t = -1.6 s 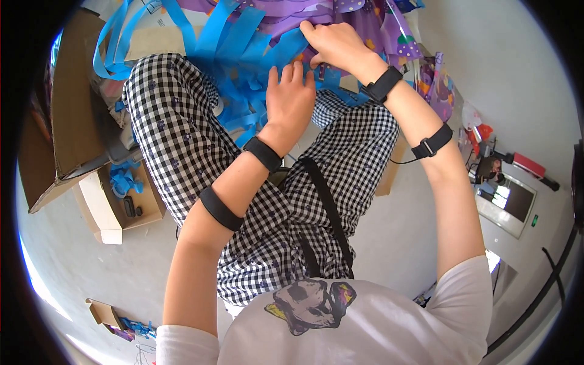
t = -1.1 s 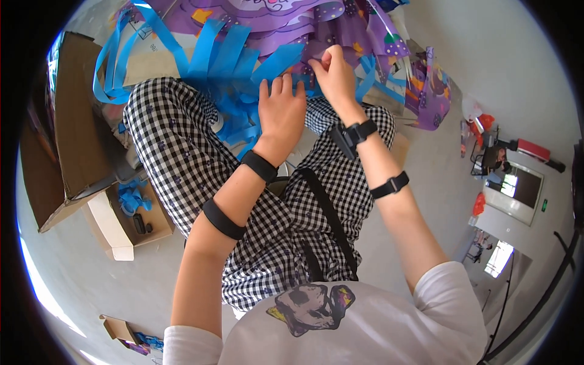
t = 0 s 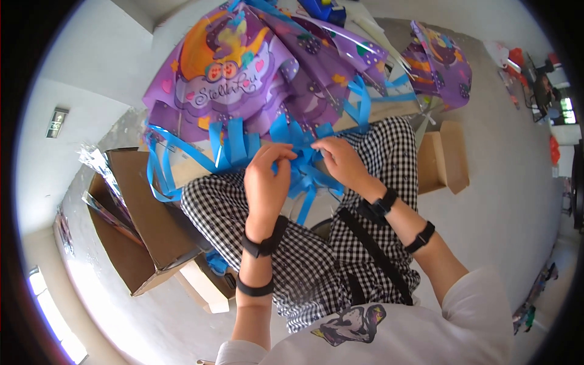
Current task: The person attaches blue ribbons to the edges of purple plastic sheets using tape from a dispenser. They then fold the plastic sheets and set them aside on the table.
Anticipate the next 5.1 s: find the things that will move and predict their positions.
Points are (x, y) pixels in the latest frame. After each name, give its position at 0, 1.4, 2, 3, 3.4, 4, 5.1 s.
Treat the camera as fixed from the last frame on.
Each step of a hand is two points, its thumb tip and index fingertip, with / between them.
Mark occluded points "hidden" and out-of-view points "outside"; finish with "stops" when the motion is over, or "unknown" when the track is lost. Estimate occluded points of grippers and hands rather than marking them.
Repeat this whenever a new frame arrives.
stack of purple printed plastic sheets with blue ribbons: (255, 68) (252, 70) (232, 77) (231, 107) (231, 107) (231, 107) (248, 83)
left hand: (282, 159)/(287, 156) (231, 129)/(224, 114) (231, 128)/(224, 115) (293, 158)/(280, 156) (302, 145)/(300, 150) (260, 115)/(274, 110) (143, 133)/(142, 138)
right hand: (323, 153)/(315, 145) (354, 58)/(378, 37) (288, 101)/(288, 89) (320, 138)/(324, 138) (336, 124)/(333, 125) (328, 74)/(320, 76) (311, 171)/(306, 154)

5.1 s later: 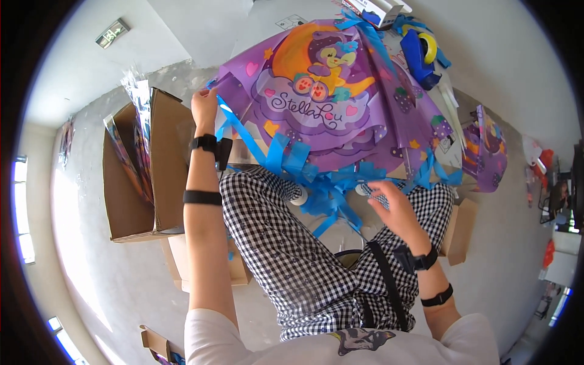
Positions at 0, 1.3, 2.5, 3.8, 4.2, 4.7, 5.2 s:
stack of purple printed plastic sheets with blue ribbons: (333, 96) (347, 92) (342, 82) (346, 73) (343, 75) (373, 98) (373, 98)
single purple printed plastic sheet with blue ribbons: hidden hidden hidden hidden hidden (328, 68) (315, 29)
left hand: (216, 88)/(209, 92) (290, 94)/(279, 63) (313, 77)/(313, 61) (349, 97)/(336, 85) (343, 102)/(331, 99) (331, 57)/(325, 60) outside
right hand: (372, 201)/(373, 186) (395, 212)/(401, 199) (367, 172)/(367, 153) (389, 143)/(396, 133) (396, 140)/(409, 127) (386, 144)/(396, 131) (396, 139)/(409, 122)

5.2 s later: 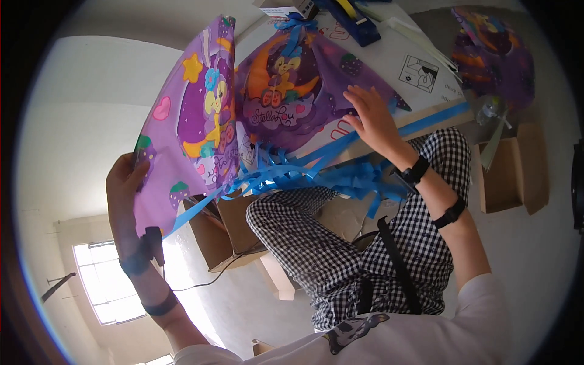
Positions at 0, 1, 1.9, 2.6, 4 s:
stack of purple printed plastic sheets with blue ribbons: (301, 91) (290, 123) (293, 102) (297, 93) hidden
single purple printed plastic sheet with blue ribbons: (193, 128) (242, 174) (216, 214) (182, 245) (175, 244)
left hand: (149, 159)/(148, 157) (260, 164)/(243, 169) (200, 246)/(193, 240) (168, 290)/(158, 287) (80, 227)/(87, 213)
right hand: (346, 118)/(348, 95) (329, 84)/(322, 64) (327, 48)/(320, 46) (327, 85)/(318, 74) (141, 4)/(199, 1)

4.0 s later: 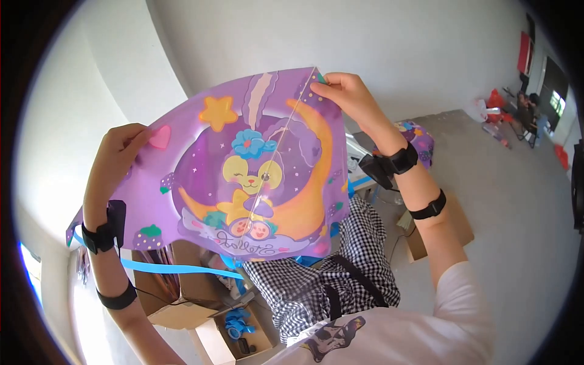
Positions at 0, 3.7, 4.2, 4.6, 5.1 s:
single purple printed plastic sheet with blue ribbons: (246, 173) (309, 220) (295, 208) (304, 183) (344, 174)
left hand: (145, 135)/(148, 137) (266, 187)/(261, 171) (260, 184)/(235, 170) (282, 176)/(268, 162) (337, 135)/(332, 130)

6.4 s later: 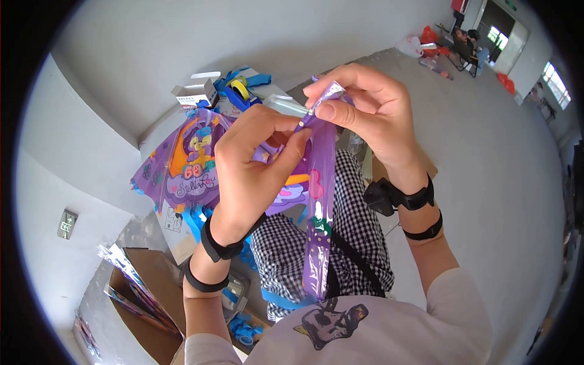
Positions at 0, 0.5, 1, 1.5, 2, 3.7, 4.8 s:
stack of purple printed plastic sheets with blue ribbons: (187, 160) (187, 160) (187, 160) (187, 160) (187, 160) (187, 160) (207, 154)
single purple printed plastic sheet with blue ribbons: (310, 173) (266, 170) (257, 176) (267, 175) (214, 157) (271, 84) (366, 162)
left hand: (305, 137)/(298, 122) (263, 123)/(252, 121) (249, 135)/(241, 126) (247, 164)/(239, 162) (137, 98)/(144, 99) (205, 25)/(216, 25) (273, 147)/(239, 150)
right hand: (317, 109)/(313, 93) (265, 94)/(253, 87) (250, 102)/(242, 97) (281, 43)/(274, 40) (310, 173)/(303, 155) (418, 96)/(418, 88) (412, 159)/(401, 146)

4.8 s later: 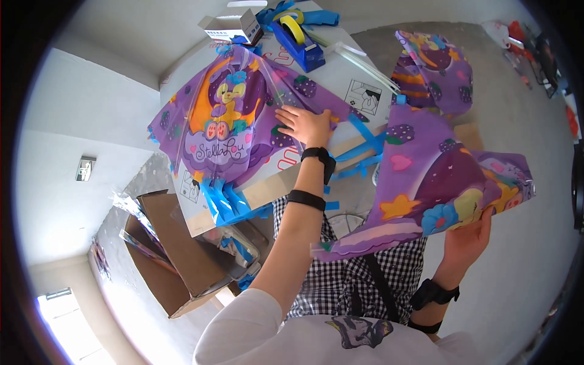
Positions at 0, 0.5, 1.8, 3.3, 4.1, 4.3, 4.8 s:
stack of purple printed plastic sheets with blue ribbons: (237, 114) (206, 120) (214, 125) stops
single purple printed plastic sheet with blue ribbons: (443, 187) (428, 185) (313, 110) (381, 157) (343, 132) (337, 135) (339, 141)
left hand: (327, 112)/(282, 107) (242, 149)/(234, 126) (225, 199)/(225, 187) (319, 136)/(325, 110) (260, 171)/(255, 171) (254, 177)/(253, 178) (263, 185)/(265, 184)
right hand: (492, 214)/(487, 191) (476, 200)/(470, 178) (421, 90)/(408, 64) (394, 196)/(392, 189) (371, 154)/(367, 153) (370, 156)/(367, 153) (382, 157)/(378, 156)

